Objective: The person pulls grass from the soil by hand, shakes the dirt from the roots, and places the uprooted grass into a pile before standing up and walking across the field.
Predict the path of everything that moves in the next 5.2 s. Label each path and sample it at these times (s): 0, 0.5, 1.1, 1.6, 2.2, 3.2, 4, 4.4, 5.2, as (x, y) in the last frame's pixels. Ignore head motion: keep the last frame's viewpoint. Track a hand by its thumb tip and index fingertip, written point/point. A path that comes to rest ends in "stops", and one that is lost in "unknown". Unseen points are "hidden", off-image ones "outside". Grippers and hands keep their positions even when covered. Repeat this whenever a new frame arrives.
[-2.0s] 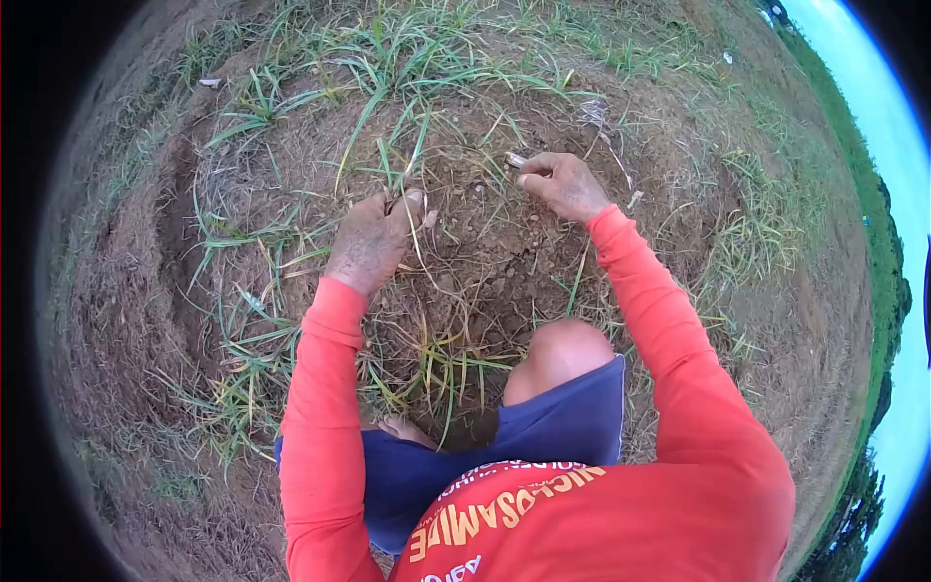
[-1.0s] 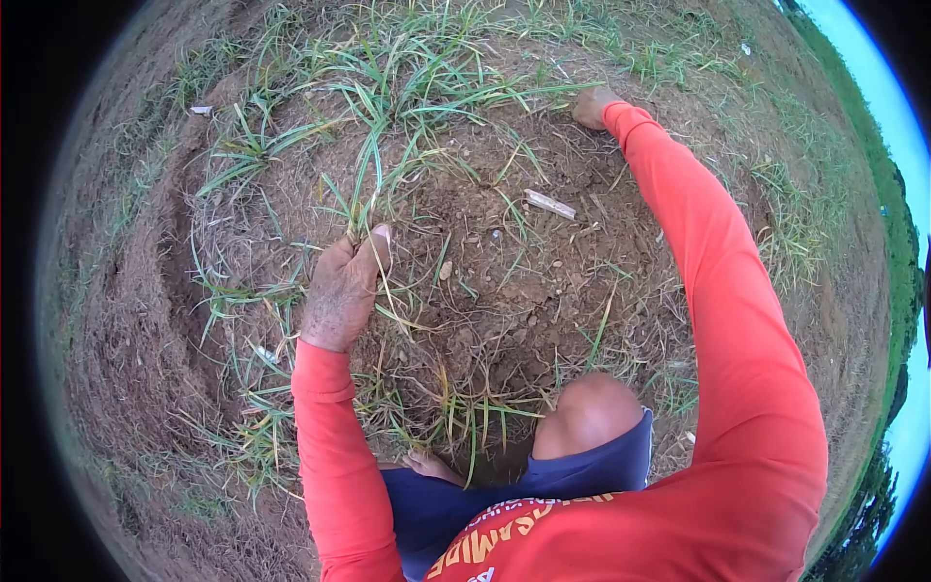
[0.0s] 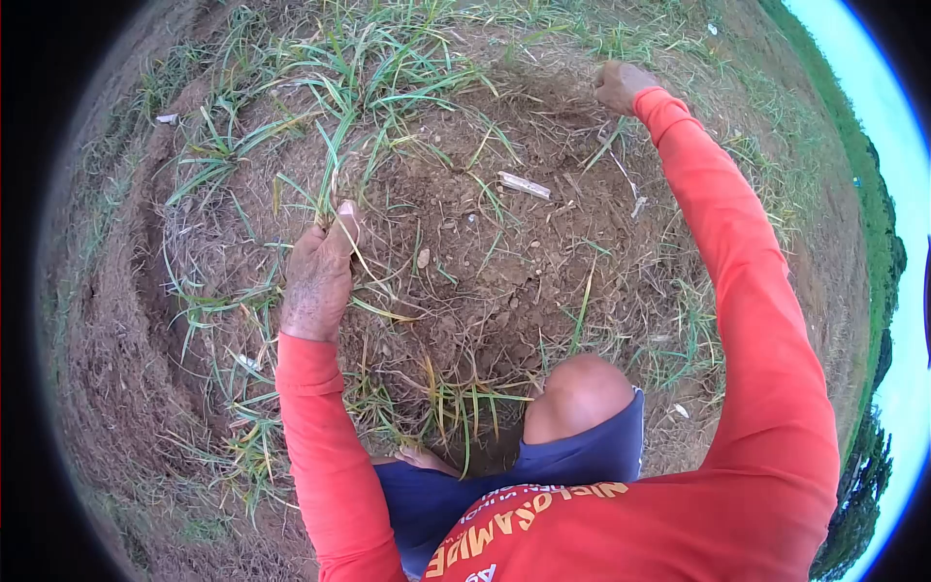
bunch of uprooted grass: (329, 204) (305, 220) (150, 266) (136, 276) (142, 267) (139, 295) (124, 306) (122, 313) (208, 244)
left hand: (349, 207)/(352, 240) (371, 225)/(324, 189) (182, 261)/(182, 267) (158, 262)/(176, 260) (161, 256)/(184, 276) (163, 295)/(183, 291) (137, 313)/(160, 303) (138, 314)/(158, 311) (242, 274)/(233, 276)
right hand: (591, 89)/(608, 91) (462, 131)/(483, 133) (394, 164)/(401, 135) (392, 147)/(400, 138) (417, 66)/(422, 79) (323, 230)/(323, 207) (319, 230)/(329, 212) (318, 224)/(331, 214) (302, 270)/(296, 241)

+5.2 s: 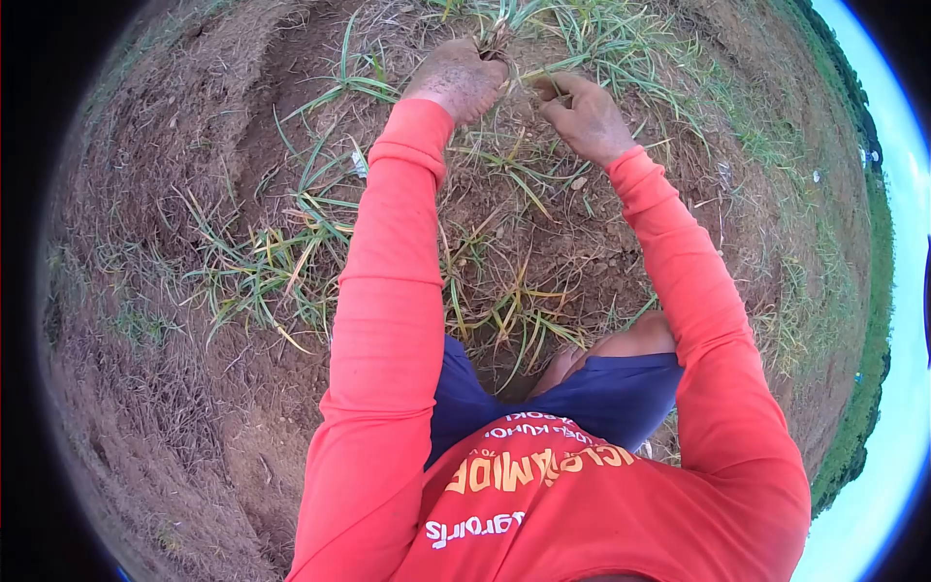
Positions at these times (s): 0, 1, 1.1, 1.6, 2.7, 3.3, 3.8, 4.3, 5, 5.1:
bunch of uprooted grass: (498, 32) (391, 36) hidden hidden (464, 28) (456, 26) (458, 31) (555, 76) (315, 24) (316, 28)
left hand: (516, 72)/(475, 72) (403, 40)/(394, 44) (398, 44)/(389, 47) (406, 47)/(395, 53) (482, 60)/(458, 73) (476, 54)/(444, 62) (485, 56)/(442, 63) (563, 120)/(519, 99) (335, 30)/(327, 35) (335, 28)/(329, 32)
right hand: (535, 114)/(536, 95) (515, 171)/(518, 164) (516, 169)/(520, 164) (548, 154)/(559, 150) (562, 168)/(560, 138) (567, 158)/(569, 148) (592, 152)/(599, 150) (573, 107)/(567, 104) (447, 130)/(455, 118) (453, 130)/(459, 122)

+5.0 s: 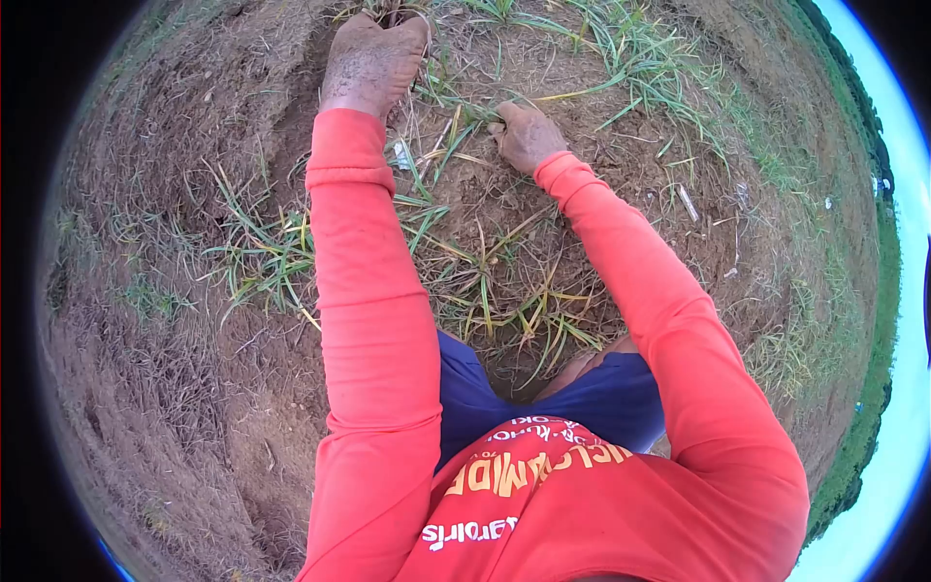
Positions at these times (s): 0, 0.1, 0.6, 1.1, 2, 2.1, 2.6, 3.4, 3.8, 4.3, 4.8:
bunch of uprooted grass: (390, 10) (391, 13) (401, 18) (411, 22) (386, 5) (387, 4) (372, 13) (445, 22) (349, 25) (289, 56) hidden
left hand: (411, 19)/(398, 23) (413, 17)/(400, 20) (397, 20)/(389, 33) (441, 21)/(436, 31) (413, 30)/(388, 49) (417, 29)/(387, 47) (394, 27)/(370, 54) (458, 65)/(429, 72) (378, 46)/(351, 60) (323, 47)/(306, 75) (302, 51)/(292, 75)
right hand: (490, 131)/(498, 121) (496, 132)/(502, 125) (521, 127)/(525, 129) (582, 111)/(592, 105) (489, 139)/(491, 100) (473, 140)/(467, 99) (476, 128)/(472, 120) (541, 81)/(537, 78) (464, 155)/(464, 132) (454, 160)/(463, 154) (455, 160)/(465, 160)

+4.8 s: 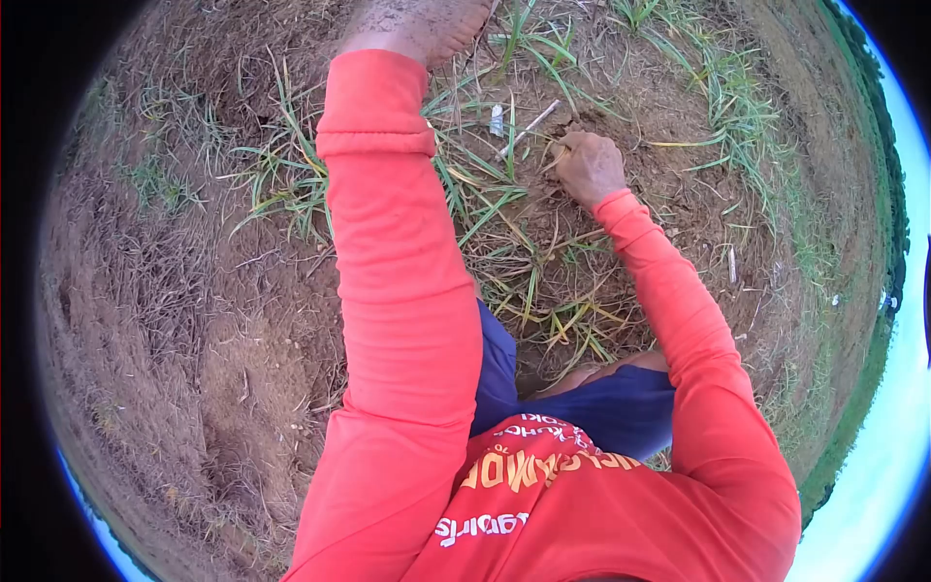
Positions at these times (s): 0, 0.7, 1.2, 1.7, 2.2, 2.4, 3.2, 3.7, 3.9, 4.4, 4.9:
bunch of uprooted grass: hidden hidden (631, 46) outside outside outside outside outside outside outside (620, 52)
left hand: outside outside (610, 90)/(587, 79) outside outside outside/(433, 0) outside/(359, 14) outside/(358, 11) outside/(357, 19) outside/(440, 13) (626, 104)/(606, 79)
right hand: (556, 148)/(563, 150) (690, 90)/(692, 114) (670, 89)/(664, 99) (550, 85)/(555, 60) (559, 66)/(568, 59) (600, 44)/(605, 48) (510, 46)/(514, 43) (529, 52)/(527, 45) (543, 43)/(543, 37) (650, 47)/(648, 49) (676, 85)/(673, 55)

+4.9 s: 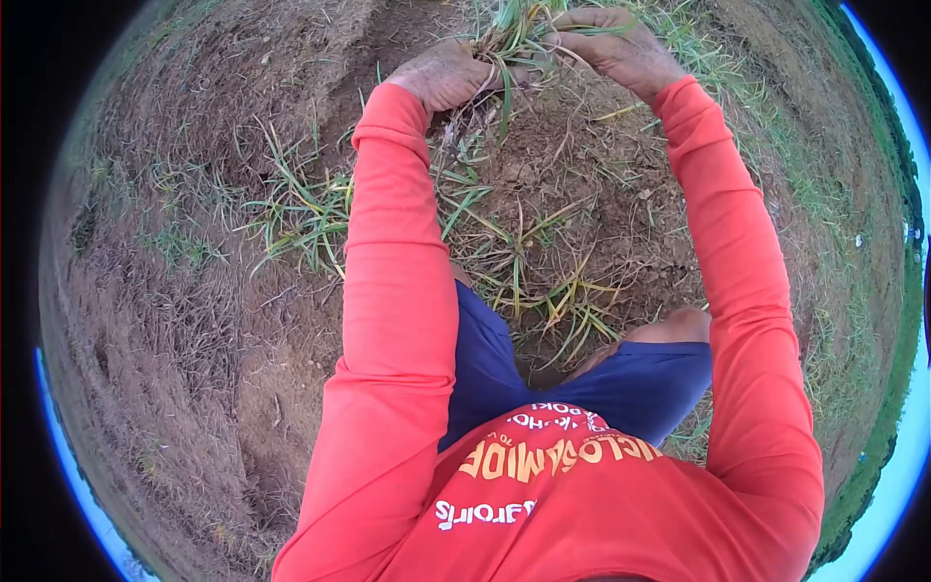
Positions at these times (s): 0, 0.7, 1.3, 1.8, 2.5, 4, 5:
bunch of uprooted grass: (506, 41) hidden hidden (485, 38) hidden hidden outside
left hand: (521, 80)/(509, 68) (398, 65)/(395, 65) (427, 59)/(408, 53) (508, 87)/(481, 79) (360, 61)/(340, 58) (422, 43)/(412, 38) (530, 14)/(508, 30)
right hand: (551, 46)/(549, 24) (538, 162)/(529, 141) (520, 138)/(525, 142) (562, 86)/(560, 90) (485, 190)/(488, 181) (550, 120)/(562, 127) (641, 106)/(640, 100)

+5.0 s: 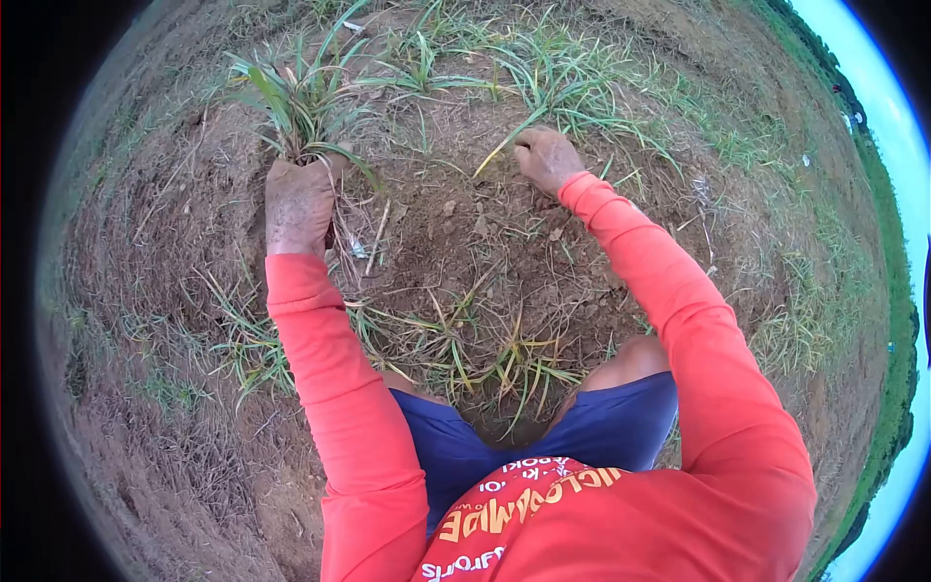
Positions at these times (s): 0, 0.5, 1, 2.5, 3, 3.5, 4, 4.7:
bunch of uprooted grass: (303, 124) (334, 105) (319, 111) (364, 114) (360, 107) (347, 112) (338, 116) (333, 115)
left hand: (346, 137)/(338, 159) (374, 120)/(365, 145) (354, 122)/(352, 134) (382, 148)/(369, 153) (386, 135)/(364, 155) (374, 142)/(352, 160) (371, 145)/(360, 150) (360, 141)/(356, 151)
right hand: (517, 152)/(517, 144) (527, 114)/(532, 115) (548, 131)/(554, 127) (495, 133)/(500, 117) (534, 115)/(538, 115) (551, 100)/(558, 99) (537, 90)/(537, 86) (550, 114)/(555, 108)

